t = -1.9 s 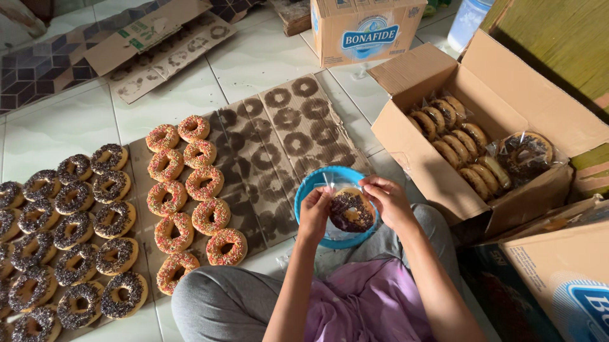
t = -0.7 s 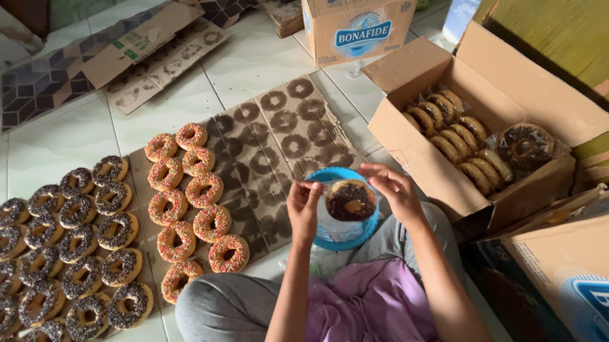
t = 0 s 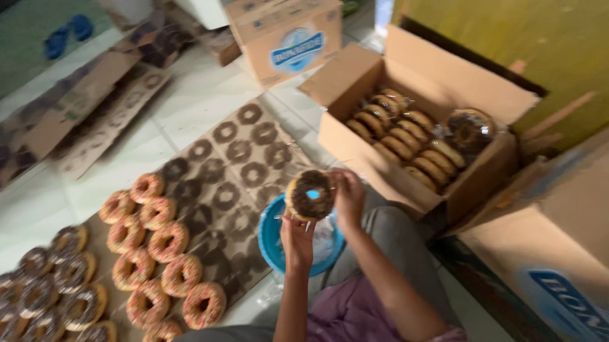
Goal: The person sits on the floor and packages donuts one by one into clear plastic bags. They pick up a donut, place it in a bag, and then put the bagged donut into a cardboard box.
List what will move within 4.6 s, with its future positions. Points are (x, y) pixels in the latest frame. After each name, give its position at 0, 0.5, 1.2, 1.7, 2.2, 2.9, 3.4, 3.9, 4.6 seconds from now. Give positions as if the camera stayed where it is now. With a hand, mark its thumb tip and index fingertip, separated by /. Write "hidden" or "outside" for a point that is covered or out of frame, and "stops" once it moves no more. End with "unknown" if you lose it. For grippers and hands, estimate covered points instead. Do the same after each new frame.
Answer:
chocolate donut in clear bag: (311, 195) (406, 121) (464, 144) (449, 141) stops
left hand: (282, 217)/(291, 200) (408, 131)/(402, 104) (468, 140)/(486, 132) (412, 134)/(406, 106) (303, 242)/(285, 231) (290, 233)/(286, 237) (287, 230)/(277, 203) (290, 221)/(292, 218) (285, 224)/(285, 222)
right hand: (339, 173)/(334, 172) (340, 195)/(335, 191) (328, 207)/(327, 208) (331, 205)/(328, 203) (327, 201)/(327, 199) (298, 238)/(303, 209) (312, 211)/(314, 208) (305, 224)/(305, 213) (299, 232)/(300, 228)

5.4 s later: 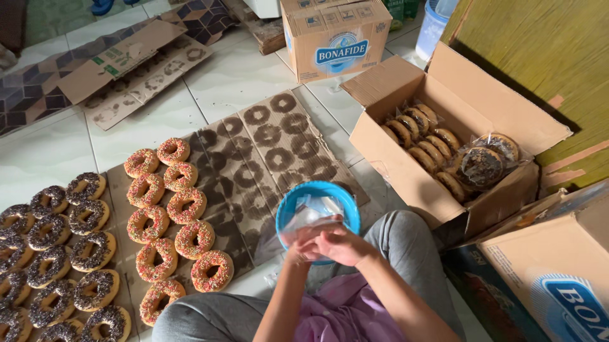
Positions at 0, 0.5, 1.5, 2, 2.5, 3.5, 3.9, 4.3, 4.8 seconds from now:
rainbow sprinkle donut: (212, 272) (212, 272) (221, 270) (273, 220) (320, 217) (318, 206) (303, 203) (305, 205) (310, 204)
clear plastic bag: (300, 231) (312, 208) (205, 234) (229, 219) (278, 214) (318, 208) (308, 204) stops
left hand: (309, 222)/(330, 210) (292, 211)/(306, 206) (170, 238)/(189, 228) (191, 231)/(204, 223) (250, 217)/(261, 195) (317, 213)/(319, 199) (310, 211)/(304, 194) (276, 203)/(300, 192) (280, 194)/(309, 188)
right hand: (329, 230)/(298, 235) (323, 213)/(312, 194) (220, 291)/(222, 250) (282, 240)/(298, 192) (322, 232)/(346, 192) (330, 230)/(351, 194) (346, 213)/(339, 213) (321, 231)/(322, 229) (309, 245)/(312, 242)

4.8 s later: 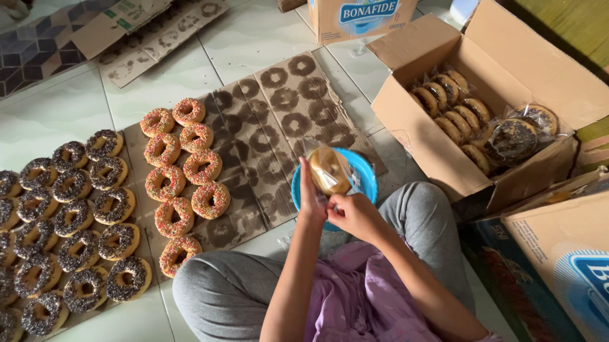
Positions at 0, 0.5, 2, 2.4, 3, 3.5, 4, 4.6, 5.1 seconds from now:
rainbow sprinkle donut: (328, 171) (308, 170) (349, 181) (346, 176) (358, 179) (379, 179) (422, 107) (510, 165) (520, 151)
clear plastic bag: (328, 172) (308, 168) (348, 174) (346, 172) (356, 176) (380, 177) (422, 107) (510, 165) (520, 151)
left hand: (298, 159)/(328, 154) (279, 164)/(310, 152) (320, 155)/(322, 158) (320, 157)/(316, 159) (322, 157)/(322, 161) (351, 153)/(358, 157) (418, 114)/(406, 102) (509, 162)/(523, 162) (525, 160)/(514, 108)
right hand: (326, 212)/(329, 209) (361, 185)/(359, 172) (377, 171)/(373, 168) (377, 168)/(370, 158) (378, 164)/(367, 154) (401, 156)/(388, 156) (417, 156)/(398, 155) (383, 184)/(375, 181) (376, 180)/(368, 182)

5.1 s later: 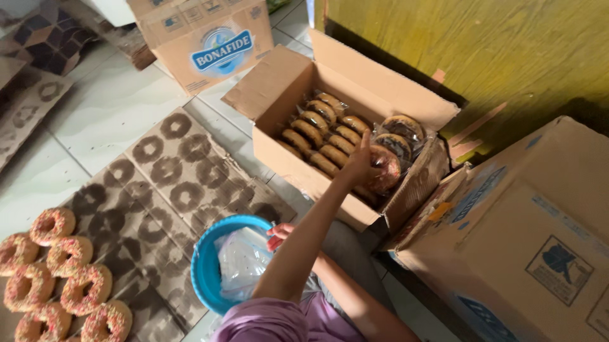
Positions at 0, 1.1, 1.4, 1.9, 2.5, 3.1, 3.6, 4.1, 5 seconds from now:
clear plastic bag: hidden (246, 253) (251, 253) (247, 255) (236, 282) (233, 281) (237, 277) (223, 280) (172, 298)
left hand: (390, 171)/(366, 123) (237, 250)/(217, 246) (247, 244)/(232, 239) (261, 262)/(254, 259) (231, 275)/(235, 266) (230, 285)/(238, 280) (224, 266)/(222, 261) (252, 303)/(257, 287) (145, 284)/(156, 271)
right hand: (275, 230)/(269, 234) (278, 237)/(275, 233) (276, 239)/(276, 238) (271, 247)/(271, 247) (250, 273)/(237, 263) (248, 288)/(243, 277) (240, 292)/(241, 280) (246, 285)/(224, 265) outside/(178, 308)

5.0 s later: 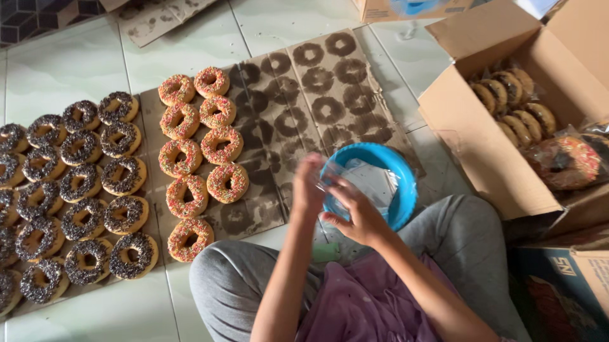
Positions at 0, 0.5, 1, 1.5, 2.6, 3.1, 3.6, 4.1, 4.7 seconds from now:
rainbow sprinkle donut: (227, 182) (232, 178) (280, 175) (365, 176) (354, 167) (367, 169) (368, 171) (353, 167) (393, 194)
clear plastic bag: (325, 181) (235, 168) (229, 163) (319, 153) (361, 171) (372, 174) (369, 174) (354, 166) (388, 187)
left hand: (310, 157)/(317, 153) (196, 164)/(214, 155) (182, 163)/(213, 152) (290, 153)/(303, 125) (366, 176)/(350, 155) (335, 169)/(360, 161) (333, 161)/(373, 156) (317, 162)/(358, 151) (357, 171)/(362, 174)
right hand: (325, 219)/(330, 190) (248, 195)/(250, 165) (288, 189)/(301, 151) (377, 199)/(410, 152) (415, 190)/(406, 185) (385, 209)/(386, 203) (367, 222)/(369, 219) (439, 183)/(446, 161) (415, 169)/(418, 167)

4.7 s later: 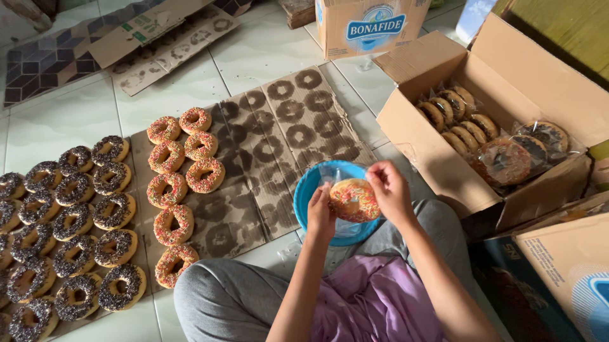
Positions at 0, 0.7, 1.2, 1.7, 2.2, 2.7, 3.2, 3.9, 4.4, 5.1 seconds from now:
rainbow sprinkle donut: (355, 200) (351, 194) (350, 193) (384, 177) (423, 94) (515, 176) (498, 175) stops
clear plastic bag: (350, 195) (350, 188) (351, 190) (383, 175) (423, 94) (515, 176) (498, 175) stops
left hand: (324, 184)/(330, 187) (323, 172)/(322, 175) (321, 175)/(320, 171) (311, 169)/(306, 168) (429, 108)/(421, 93) (513, 175)/(527, 169) (376, 167)/(374, 160) (341, 220)/(336, 205) (336, 198)/(331, 196) (328, 189)/(323, 192)
right hand: (368, 175)/(371, 173) (382, 180)/(377, 174) (379, 181)/(378, 182) (414, 157)/(399, 155) (393, 175)/(383, 174) (380, 178)/(375, 179) (397, 176)/(390, 181) (387, 194)/(386, 193) (364, 202)/(367, 198) (348, 203)/(355, 196)

